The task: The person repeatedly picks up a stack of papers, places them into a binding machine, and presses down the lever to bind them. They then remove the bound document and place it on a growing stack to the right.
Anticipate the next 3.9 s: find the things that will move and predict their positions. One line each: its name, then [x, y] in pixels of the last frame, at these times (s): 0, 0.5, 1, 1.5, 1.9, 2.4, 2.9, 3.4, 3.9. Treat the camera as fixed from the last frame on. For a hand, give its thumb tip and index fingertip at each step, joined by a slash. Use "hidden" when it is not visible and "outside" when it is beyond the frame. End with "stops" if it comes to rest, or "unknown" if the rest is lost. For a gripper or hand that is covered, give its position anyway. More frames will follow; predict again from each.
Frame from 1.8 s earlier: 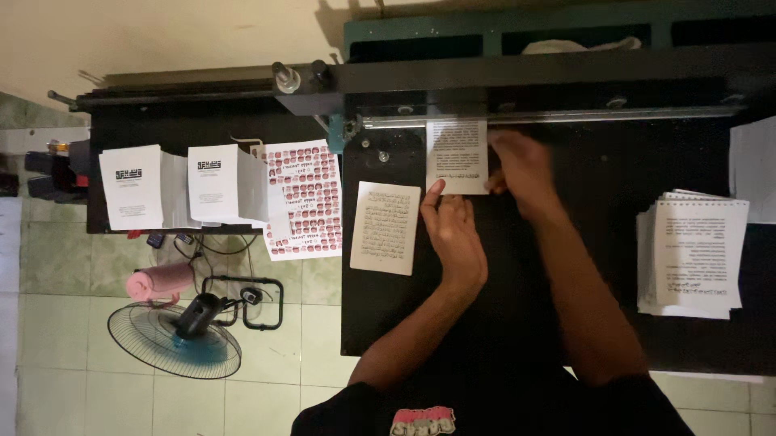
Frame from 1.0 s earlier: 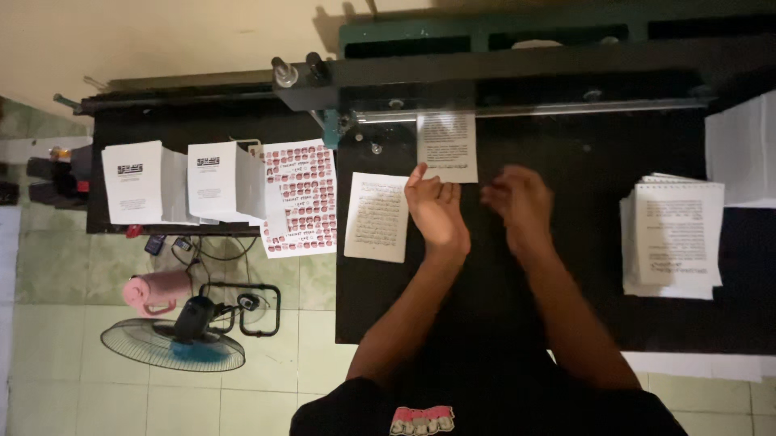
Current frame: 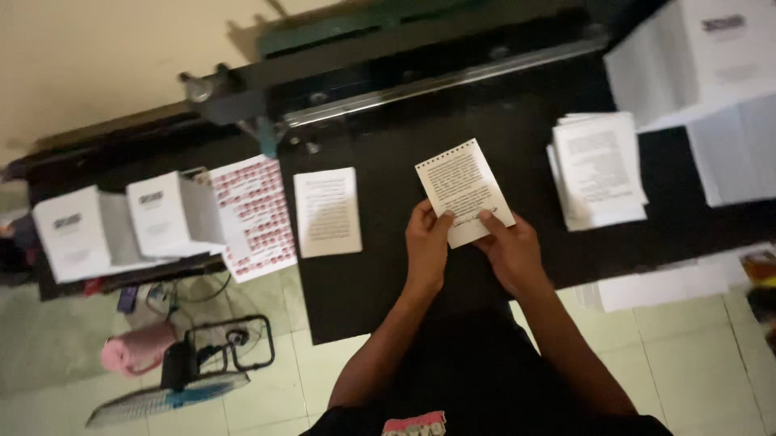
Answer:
bundle of printed pages: [464, 193] [596, 165] stops
bundle of printed pages: [327, 212] [327, 212] [327, 212] [320, 212] [318, 216] [370, 235] [433, 248] [429, 248] [405, 175]
left hand: [452, 210]/[441, 196] [470, 226]/[467, 213] [397, 279]/[400, 265] [362, 294]/[362, 282] [359, 289]/[359, 277] [351, 246]/[345, 231] [412, 255]/[408, 252] [406, 255]/[401, 252] [404, 200]/[387, 187]
right hand: [480, 208]/[480, 203] [589, 208]/[602, 171] [352, 255]/[343, 230] [320, 262]/[307, 249] [316, 254]/[306, 245] [394, 286]/[387, 276] [425, 252]/[427, 246] [424, 251]/[427, 245] [425, 201]/[436, 174]

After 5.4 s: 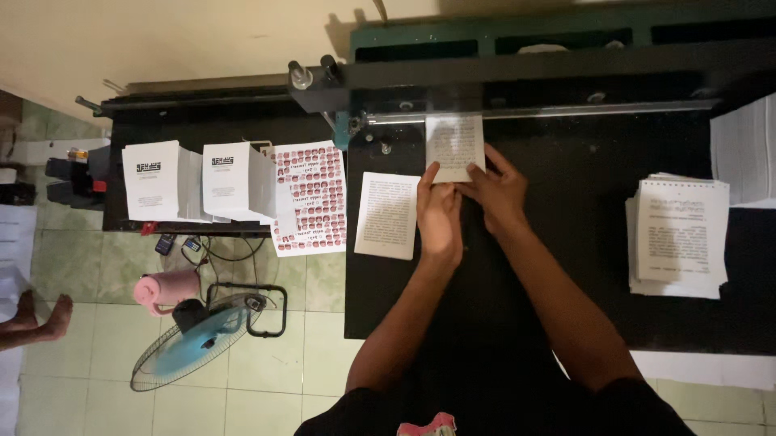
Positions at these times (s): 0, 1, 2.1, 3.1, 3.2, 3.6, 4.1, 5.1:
bundle of printed pages: [455, 148] [689, 226] [677, 230] stops
bundle of printed pages: [387, 216] [387, 216] [380, 212] [389, 222] [384, 232] [384, 222] [386, 219] [470, 258]
left hand: [451, 178]/[434, 155] [536, 261]/[529, 242] [449, 308]/[453, 293] [372, 265]/[380, 251] [364, 256]/[370, 241] [370, 248]/[371, 229] [368, 248]/[369, 230] [454, 269]/[447, 248]
right hand: [469, 165]/[482, 145] [663, 264]/[694, 235] [371, 256]/[363, 245] [410, 222]/[399, 213] [404, 233]/[396, 223] [388, 254]/[375, 245] [389, 251]/[379, 240] [472, 283]/[497, 243]

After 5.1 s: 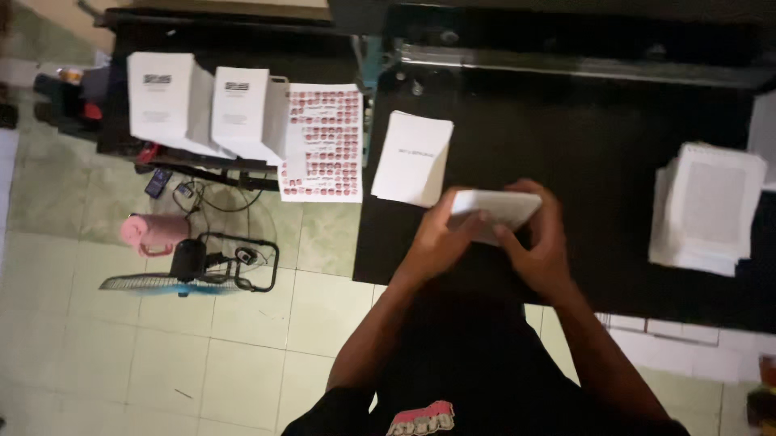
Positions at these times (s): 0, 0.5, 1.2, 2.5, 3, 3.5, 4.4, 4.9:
bundle of printed pages: [493, 211] [506, 233] [513, 181] [493, 90] [492, 92] [502, 119] [709, 190] [717, 198]
left hand: [481, 215]/[474, 195] [501, 230]/[493, 222] [519, 197]/[498, 181] [516, 110]/[497, 96] [507, 128]/[491, 101] [507, 172]/[464, 153] [546, 221]/[549, 203] [534, 216]/[541, 205]
right hand: [496, 233]/[527, 194] [498, 235]/[509, 227] [536, 216]/[551, 192] [504, 116]/[521, 95] [503, 116]/[520, 93] [522, 150]/[538, 129] [723, 227]/[753, 216] [580, 178]/[614, 156]

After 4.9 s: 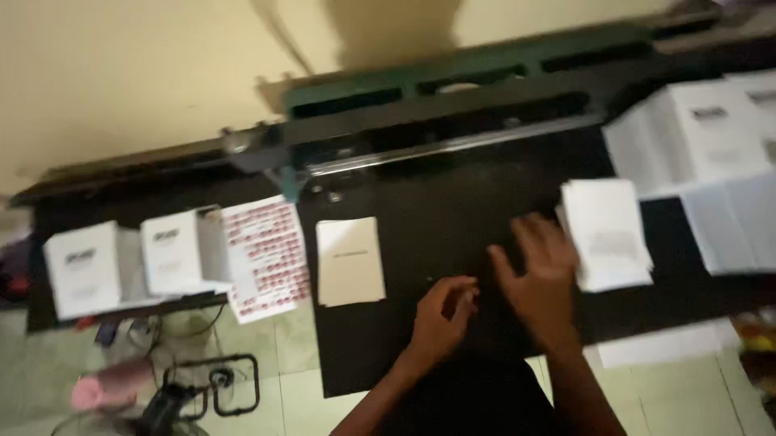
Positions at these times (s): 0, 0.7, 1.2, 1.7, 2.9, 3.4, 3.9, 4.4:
bundle of pages with title sheet: [350, 260] [350, 253] [352, 253] [351, 254] [435, 255] [436, 258] [423, 238] [409, 198]
left hand: [464, 294]/[468, 281] [312, 295]/[306, 282] [311, 296]/[304, 284] [299, 309]/[301, 288] [414, 263]/[407, 255] [418, 271]/[409, 262] [423, 262]/[407, 251] [412, 234]/[402, 226]
right hand: [491, 250]/[511, 226] [353, 299]/[340, 278] [350, 301]/[338, 278] [361, 284]/[350, 269] [431, 267]/[432, 252] [433, 272]/[438, 259] [442, 262]/[453, 237] [428, 214]/[436, 196]

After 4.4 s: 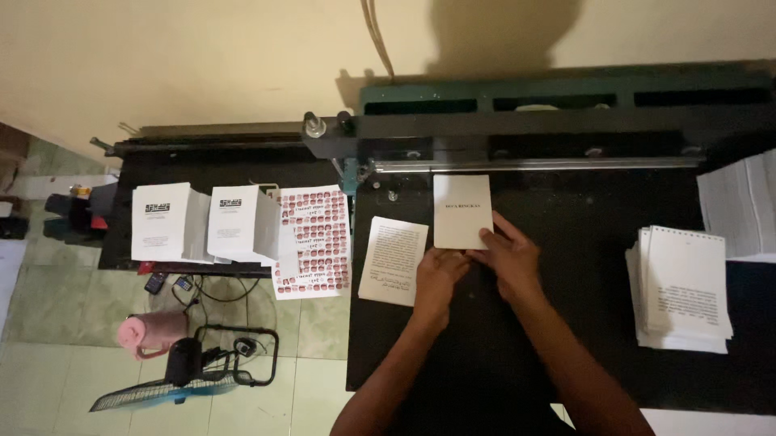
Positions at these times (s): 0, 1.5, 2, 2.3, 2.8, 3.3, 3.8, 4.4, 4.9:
bundle of pages with title sheet: [463, 212] [459, 197] [460, 198] [460, 199] [462, 197] [459, 198] [461, 203] [538, 278] [708, 290]
left hand: [465, 248]/[453, 239] [482, 229]/[454, 207] [480, 221]/[450, 200] [478, 219]/[452, 197] [477, 219]/[450, 194] [474, 222]/[446, 196] [469, 246]/[441, 224] [528, 296]/[515, 278] [530, 318]/[526, 299]
right hand: [483, 231]/[493, 214] [476, 199]/[486, 181] [474, 195]/[483, 174] [471, 198]/[480, 175] [480, 211]/[489, 189] [475, 209]/[485, 189] [480, 215]/[488, 193] [565, 308]/[573, 282] [663, 317]/[706, 291]

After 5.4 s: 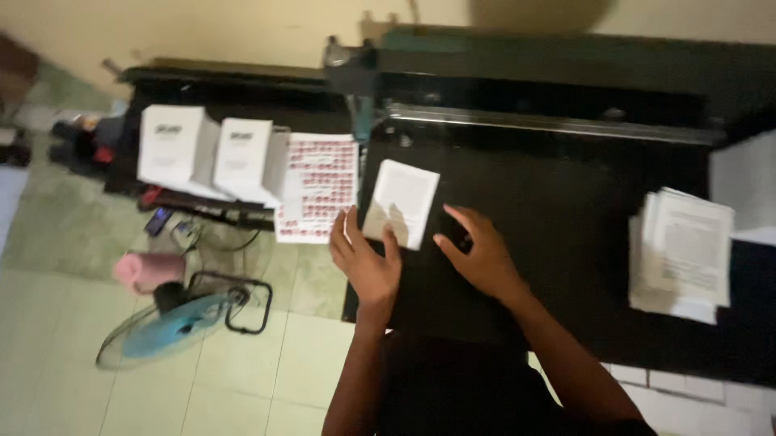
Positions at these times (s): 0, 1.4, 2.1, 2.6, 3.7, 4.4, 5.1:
bundle of printed pages: [400, 203] [401, 204] [432, 222] [493, 228] [494, 233] [491, 171] [480, 147]
left hand: [390, 228]/[359, 210] [391, 233]/[364, 221] [423, 235]/[390, 201] [482, 233]/[474, 221] [472, 232]/[470, 224] [489, 200]/[470, 179] [487, 190]/[472, 157]
right hand: [438, 235]/[445, 205] [418, 202]/[416, 166] [444, 235]/[447, 219] [487, 235]/[497, 224] [492, 244]/[503, 232] [509, 196]/[526, 181] [492, 165]/[508, 147]

